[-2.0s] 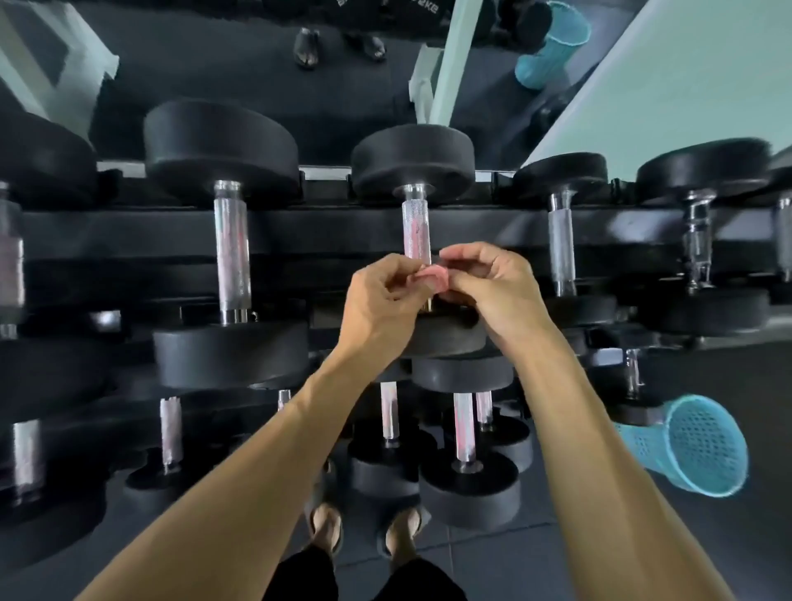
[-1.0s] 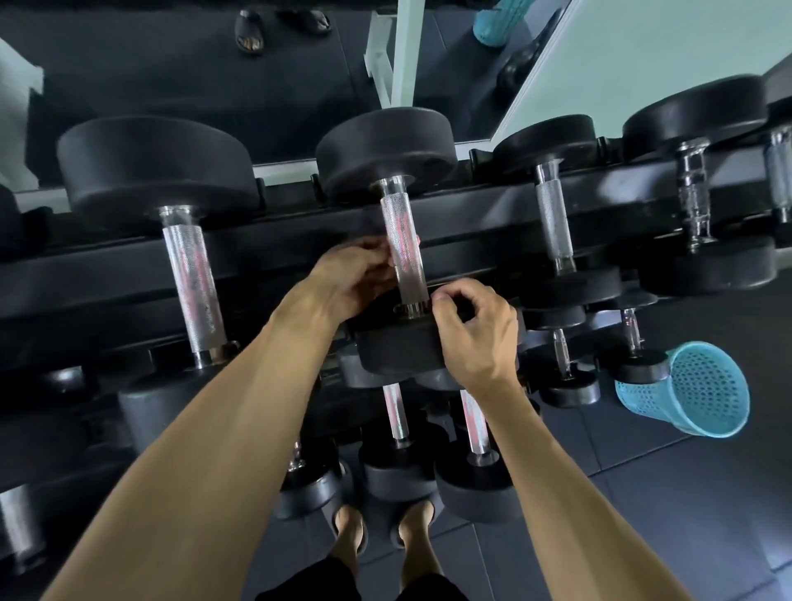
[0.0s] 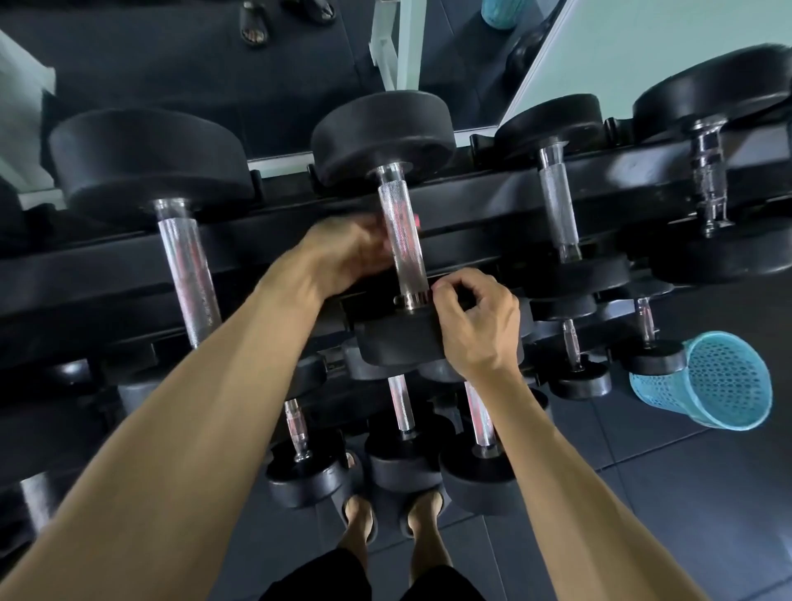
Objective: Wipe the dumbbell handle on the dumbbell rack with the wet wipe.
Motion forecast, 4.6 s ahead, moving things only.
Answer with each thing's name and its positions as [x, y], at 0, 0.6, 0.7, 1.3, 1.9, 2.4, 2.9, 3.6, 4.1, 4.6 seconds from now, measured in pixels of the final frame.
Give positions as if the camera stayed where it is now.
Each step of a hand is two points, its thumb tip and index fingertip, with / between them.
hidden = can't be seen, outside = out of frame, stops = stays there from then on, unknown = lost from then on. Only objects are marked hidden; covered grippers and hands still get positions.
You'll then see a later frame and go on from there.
pink-stained wet wipe: [398, 227] [383, 213] [384, 218] [388, 251] [389, 255] [390, 254] [397, 287] [393, 261] [389, 246] [382, 178]
left hand: [380, 250]/[402, 231] [379, 239]/[396, 218] [379, 280]/[404, 271] [383, 277]/[396, 249] [393, 267]/[395, 250] [388, 265]/[388, 254] [397, 301]/[398, 291] [402, 275]/[393, 263] [395, 257]/[388, 244] [391, 187]/[376, 179]

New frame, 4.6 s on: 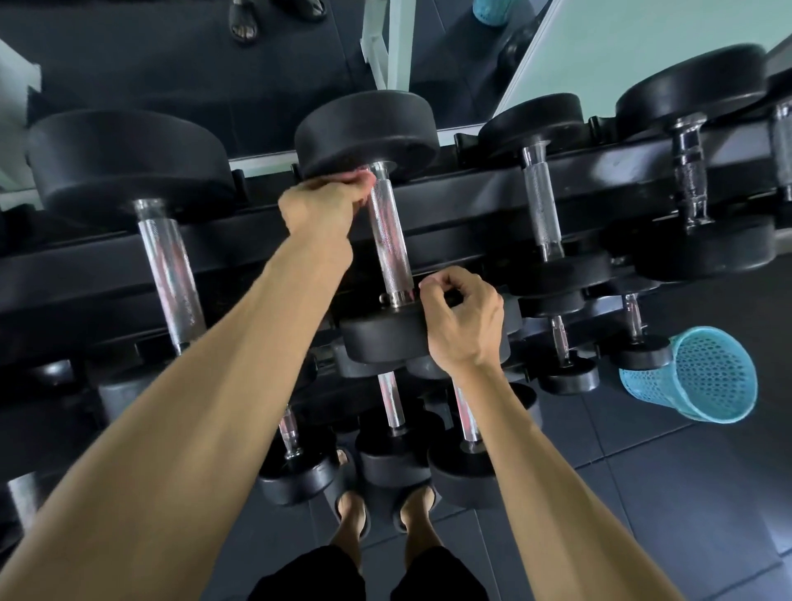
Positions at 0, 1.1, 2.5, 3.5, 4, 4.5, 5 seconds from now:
pink-stained wet wipe: [365, 177] [386, 260] [389, 251] [380, 213] [395, 216] [398, 233] [410, 290]
left hand: [374, 186]/[359, 178] [396, 265]/[382, 257] [399, 263]/[395, 245] [368, 217]/[383, 212] [383, 208]/[399, 210] [370, 229]/[396, 229] [383, 289]/[410, 295]
right hand: [433, 278]/[422, 297] [428, 273]/[432, 253] [433, 279]/[423, 266] [434, 279]/[417, 271] [441, 279]/[418, 271] [444, 282]/[422, 272] [439, 305]/[442, 269]

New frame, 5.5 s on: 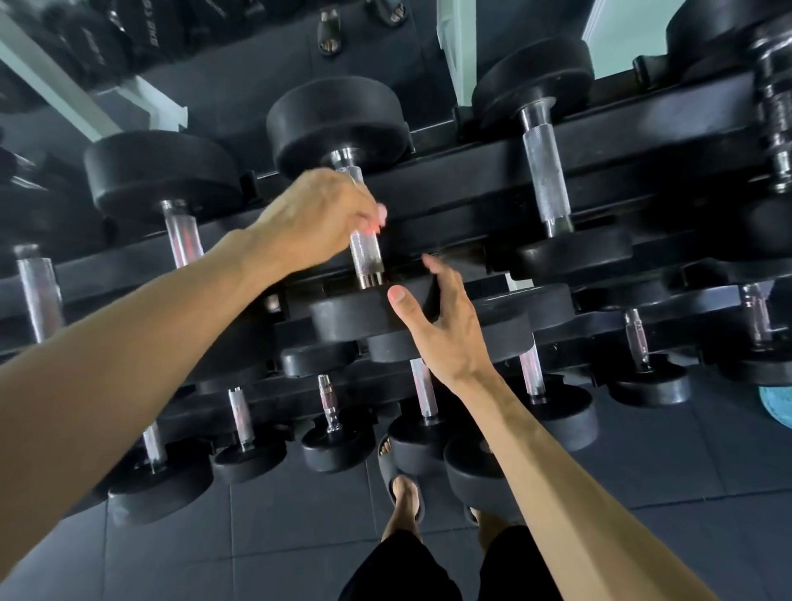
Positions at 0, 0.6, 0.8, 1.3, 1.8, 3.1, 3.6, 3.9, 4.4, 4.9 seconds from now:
pink-stained wet wipe: [374, 219] [304, 285] [259, 296] [189, 291] [217, 233] [202, 297] [206, 281] [212, 274] [219, 285] [213, 284]
left hand: [370, 220]/[378, 223] [307, 286]/[314, 278] [258, 301]/[258, 292] [170, 311]/[170, 312] [158, 317]/[175, 334] [151, 317]/[171, 336] [150, 317]/[167, 338] [147, 317]/[165, 338] stops
right hand: [391, 287]/[423, 252] [338, 304]/[350, 258] [255, 321]/[261, 275] [184, 298]/[181, 290] [217, 230]/[213, 226] [199, 301]/[202, 302] [211, 289]/[209, 288] [221, 284]/[213, 281] [224, 290]/[209, 285] [224, 292]/[204, 283]

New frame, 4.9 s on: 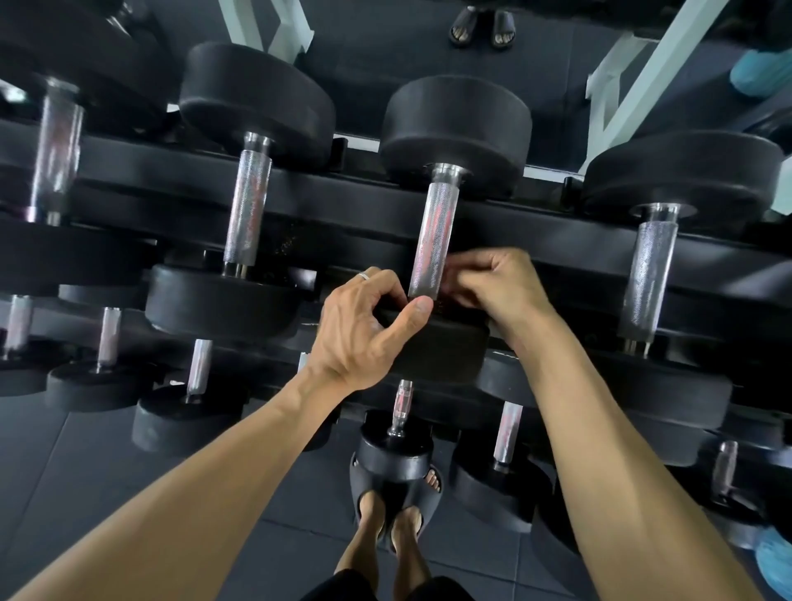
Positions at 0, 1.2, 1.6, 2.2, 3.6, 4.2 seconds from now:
pink-stained wet wipe: [445, 270] [461, 201] [423, 239] [421, 228] [418, 243] [475, 268]
left hand: [426, 295]/[399, 315] [427, 294]/[402, 314] [427, 295]/[402, 314] [426, 294]/[403, 316] [426, 293]/[405, 315] [436, 300]/[417, 303]
right hand: [451, 283]/[438, 265] [456, 219]/[451, 195] [471, 243]/[435, 233] [489, 202]/[433, 221] [450, 230]/[419, 240] [484, 274]/[476, 256]

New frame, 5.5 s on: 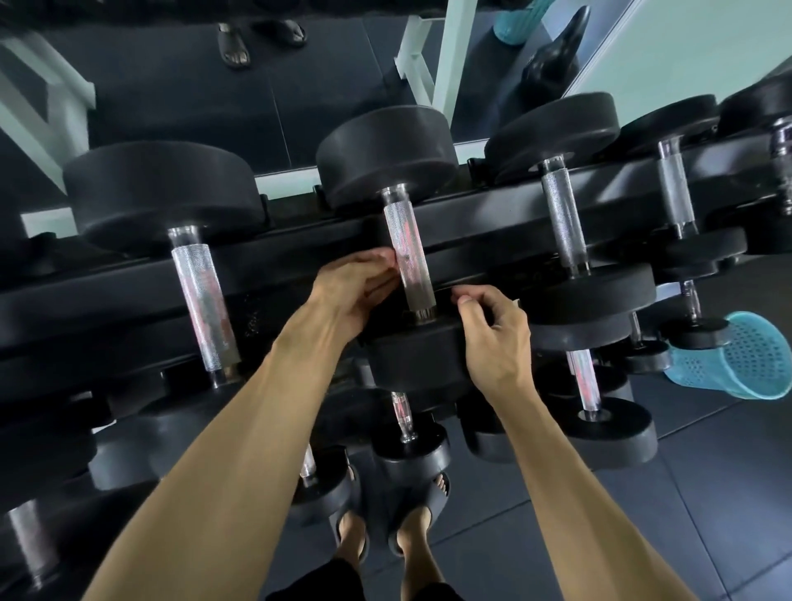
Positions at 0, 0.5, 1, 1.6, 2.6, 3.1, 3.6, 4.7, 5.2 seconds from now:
pink-stained wet wipe: [395, 258] [388, 241] [394, 268] [396, 276] [384, 232] [391, 252] [391, 254] [408, 291] [400, 259]
left hand: [392, 264]/[394, 254] [394, 256]/[394, 237] [399, 293]/[400, 271] [389, 304]/[401, 278] [382, 252]/[383, 229] [398, 275]/[393, 255] [394, 271]/[389, 251] [412, 298]/[403, 287] [403, 275]/[396, 262]

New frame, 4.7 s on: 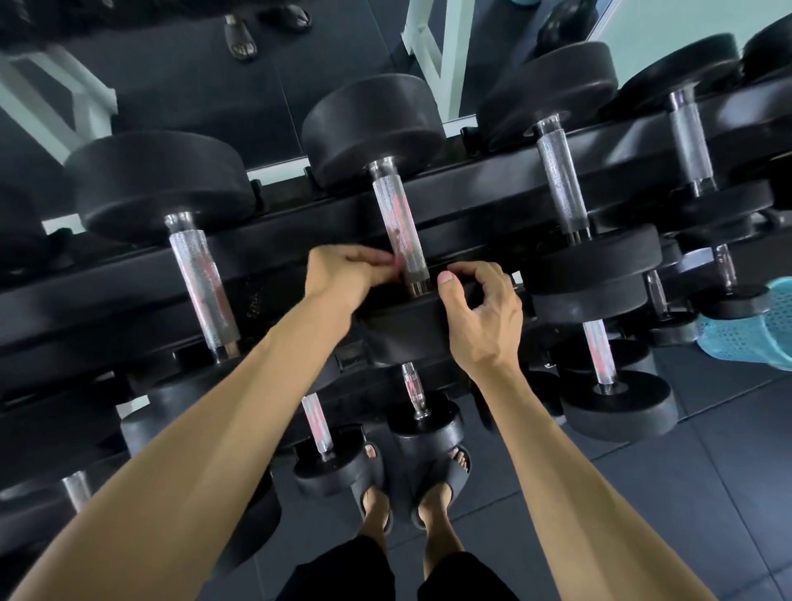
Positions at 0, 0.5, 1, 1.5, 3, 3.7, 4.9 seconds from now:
pink-stained wet wipe: [398, 265] [390, 233] [400, 243] [380, 196] [399, 221] [411, 245] [398, 182]
left hand: [403, 272]/[393, 261] [394, 250]/[385, 237] [403, 258]/[394, 243] [394, 202]/[380, 191] [404, 225]/[403, 213] [407, 241]/[416, 234] [384, 192]/[402, 177]

